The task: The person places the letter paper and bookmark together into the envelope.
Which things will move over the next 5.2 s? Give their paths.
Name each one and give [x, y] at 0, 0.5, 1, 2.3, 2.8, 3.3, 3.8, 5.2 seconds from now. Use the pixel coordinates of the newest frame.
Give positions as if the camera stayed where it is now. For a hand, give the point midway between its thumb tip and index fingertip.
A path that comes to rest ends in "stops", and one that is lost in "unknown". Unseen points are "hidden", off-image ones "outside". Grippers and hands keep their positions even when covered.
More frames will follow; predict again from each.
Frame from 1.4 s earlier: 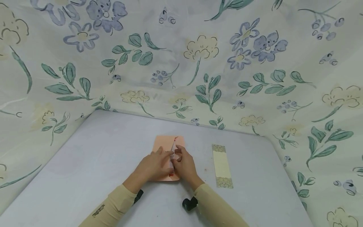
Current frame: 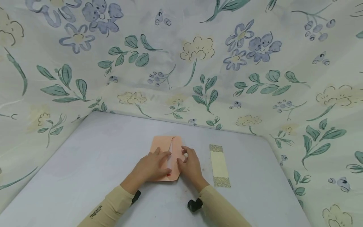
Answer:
peach envelope: [166, 158] [166, 157] [168, 158] hidden [172, 159] [173, 159] [175, 159] [179, 160]
right hand: [171, 152] [176, 151] [181, 152] [191, 152] [194, 153] [199, 153] [202, 154] [210, 156]

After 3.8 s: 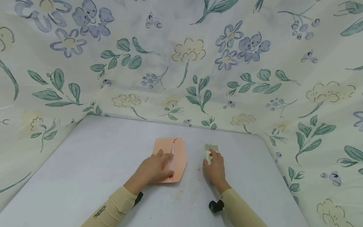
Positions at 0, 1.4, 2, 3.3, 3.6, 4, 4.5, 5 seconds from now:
right hand: [198, 154] [206, 156] [207, 156] [205, 156] [207, 156] stops

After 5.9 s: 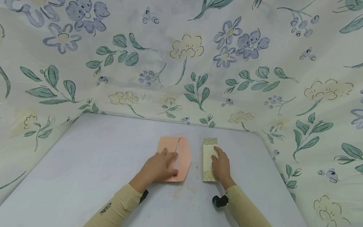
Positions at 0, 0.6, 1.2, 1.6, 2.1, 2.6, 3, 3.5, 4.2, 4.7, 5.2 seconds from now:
cream bookmark with patterned ends: [210, 159] [209, 158] [205, 157] [204, 156] [203, 157] [201, 156] [198, 156] [195, 156] [193, 157] [189, 159] [188, 159]
right hand: [205, 150] [203, 150] [200, 149] [198, 148] [197, 148] [195, 148] [192, 147] [189, 148] [187, 148] [183, 150] [182, 150]

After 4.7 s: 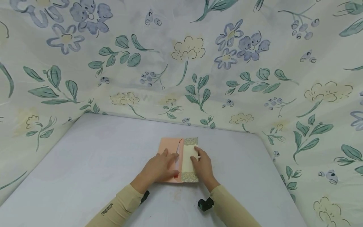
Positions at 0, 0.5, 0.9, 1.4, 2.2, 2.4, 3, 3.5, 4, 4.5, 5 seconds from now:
cream bookmark with patterned ends: [190, 160] [189, 159] [188, 159] [186, 160] [184, 160] [183, 160] [183, 159] [181, 160] [180, 159] stops
right hand: [184, 150] [183, 151] [183, 151] [181, 152] [178, 151] [178, 152] [178, 151] [176, 152] [176, 151] [174, 151] [172, 151]

